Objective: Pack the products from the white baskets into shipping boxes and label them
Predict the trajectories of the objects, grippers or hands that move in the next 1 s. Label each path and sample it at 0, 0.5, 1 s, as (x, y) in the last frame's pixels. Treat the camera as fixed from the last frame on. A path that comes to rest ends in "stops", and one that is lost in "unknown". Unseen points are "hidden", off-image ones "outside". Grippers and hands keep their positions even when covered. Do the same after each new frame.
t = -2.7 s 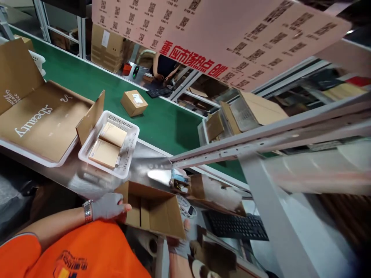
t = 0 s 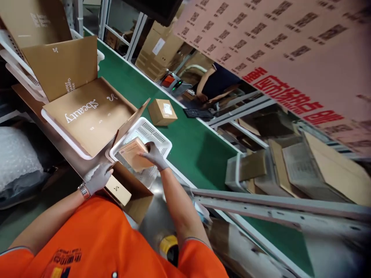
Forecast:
small open brown shipping box: (132, 196) (121, 195) (116, 192)

